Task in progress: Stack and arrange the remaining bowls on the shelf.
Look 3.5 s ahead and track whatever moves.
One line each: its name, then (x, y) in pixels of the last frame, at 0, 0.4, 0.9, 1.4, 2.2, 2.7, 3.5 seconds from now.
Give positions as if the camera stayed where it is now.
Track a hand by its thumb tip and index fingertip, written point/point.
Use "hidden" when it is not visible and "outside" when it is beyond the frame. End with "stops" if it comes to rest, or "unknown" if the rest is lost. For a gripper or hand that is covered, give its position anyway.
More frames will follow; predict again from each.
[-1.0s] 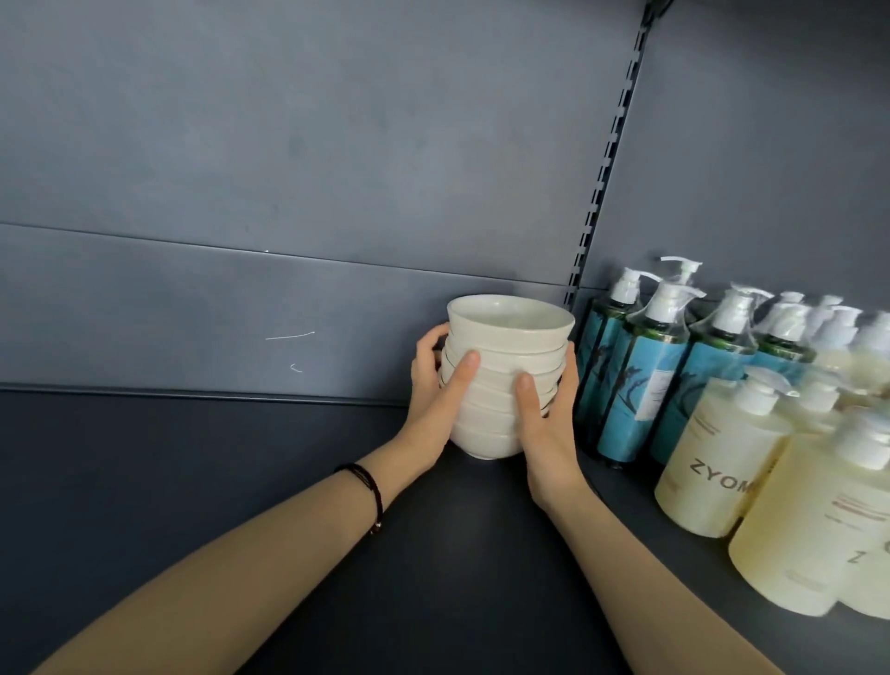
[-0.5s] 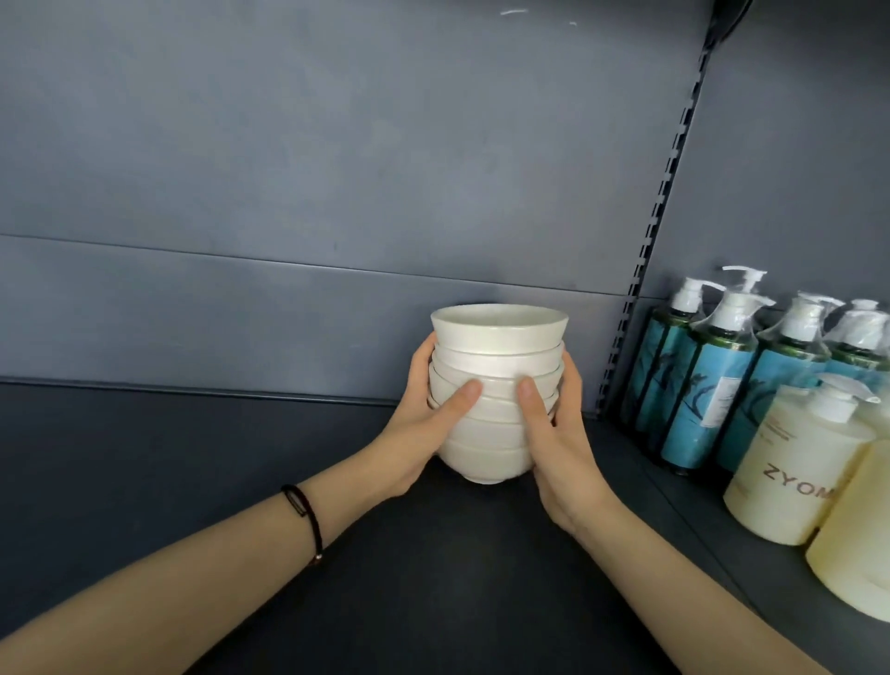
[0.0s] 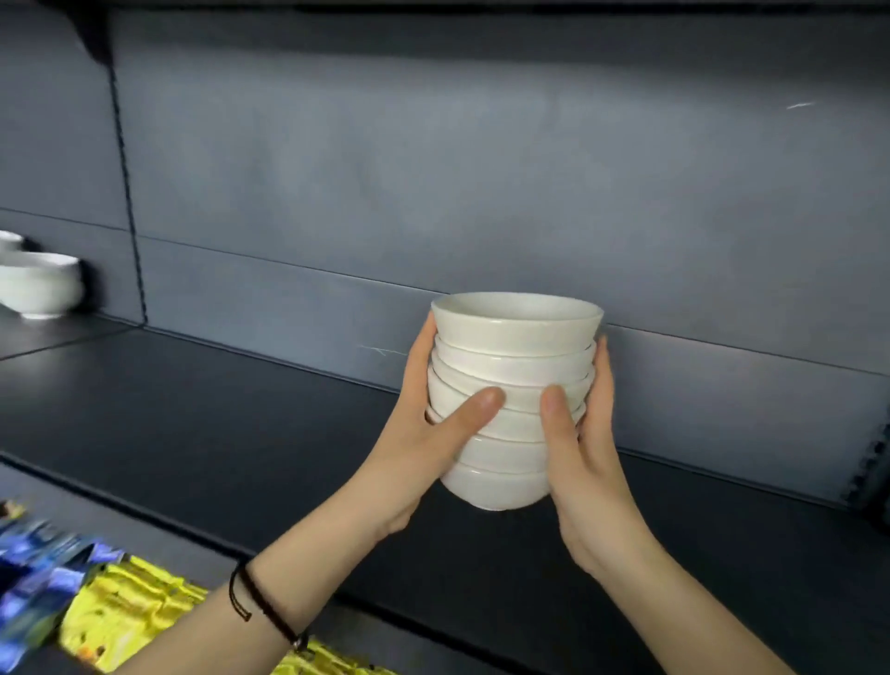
stack of white bowls: (510, 401) (164, 402) outside outside outside outside outside
left hand: (502, 396)/(455, 304) (138, 400)/(127, 304) outside outside outside outside outside
right hand: (553, 397)/(599, 319) (140, 394)/(264, 311) outside/(5, 271) outside outside outside outside

